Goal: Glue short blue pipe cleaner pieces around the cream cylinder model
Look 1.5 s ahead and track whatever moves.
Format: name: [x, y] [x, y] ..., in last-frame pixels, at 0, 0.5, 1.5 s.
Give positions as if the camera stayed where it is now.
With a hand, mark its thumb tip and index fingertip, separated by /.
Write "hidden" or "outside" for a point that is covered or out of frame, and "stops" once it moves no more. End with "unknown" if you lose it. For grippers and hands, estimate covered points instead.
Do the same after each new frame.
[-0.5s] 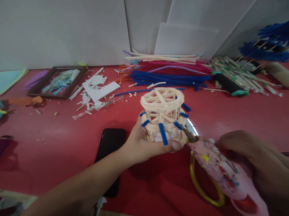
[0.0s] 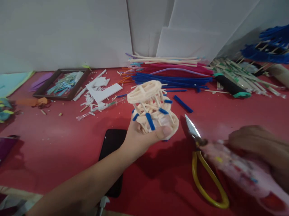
cream cylinder model: [151, 109] [140, 104] [153, 109]
pink hot glue gun: [242, 173] [259, 139] [259, 139]
left hand: [176, 129]/[168, 117] [158, 110]/[155, 108] [185, 136]/[157, 105]
right hand: [236, 169]/[222, 154] [272, 127]/[251, 125] [184, 145]/[173, 149]

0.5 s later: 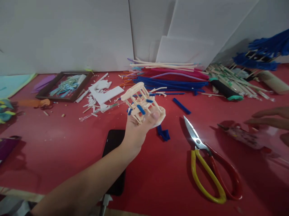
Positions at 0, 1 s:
cream cylinder model: [143, 105] [155, 110]
left hand: [160, 110]/[157, 109] [184, 134]/[159, 106]
right hand: [265, 127]/[246, 126] [184, 143]/[174, 147]

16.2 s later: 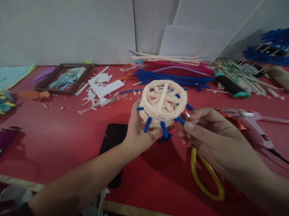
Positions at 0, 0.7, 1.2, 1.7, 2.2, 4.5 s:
cream cylinder model: [163, 105] [166, 106] [167, 107] [168, 106] [170, 108] [174, 107]
short blue pipe cleaner piece: [164, 130] [165, 132] [166, 133] [167, 133] [168, 134] [162, 134]
short blue pipe cleaner piece: [181, 121] [180, 123] [181, 126] [182, 127] [182, 128] [183, 136]
left hand: [183, 131]/[154, 91] [177, 129]/[155, 99] [174, 134]/[154, 102] [176, 133]/[156, 101] [173, 135]/[155, 102] [185, 143]/[168, 100]
right hand: [185, 126]/[192, 121] [182, 125]/[191, 123] [184, 124]/[181, 126] [189, 129]/[183, 132] [181, 127]/[183, 136] [188, 122]/[195, 116]

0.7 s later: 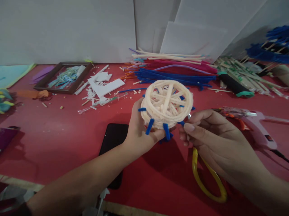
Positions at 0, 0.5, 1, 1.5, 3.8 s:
cream cylinder model: [167, 106] [169, 106] [169, 106] [172, 108] [175, 106]
short blue pipe cleaner piece: [182, 124] [184, 127] [184, 127] [184, 128] [185, 136]
left hand: [178, 129]/[156, 98] [175, 134]/[155, 101] [178, 133]/[157, 100] [174, 135]/[156, 101] [187, 144]/[169, 99]
right hand: [184, 125]/[193, 124] [187, 124]/[183, 127] [191, 129]/[185, 132] [184, 128]/[185, 136] [190, 122]/[197, 116]

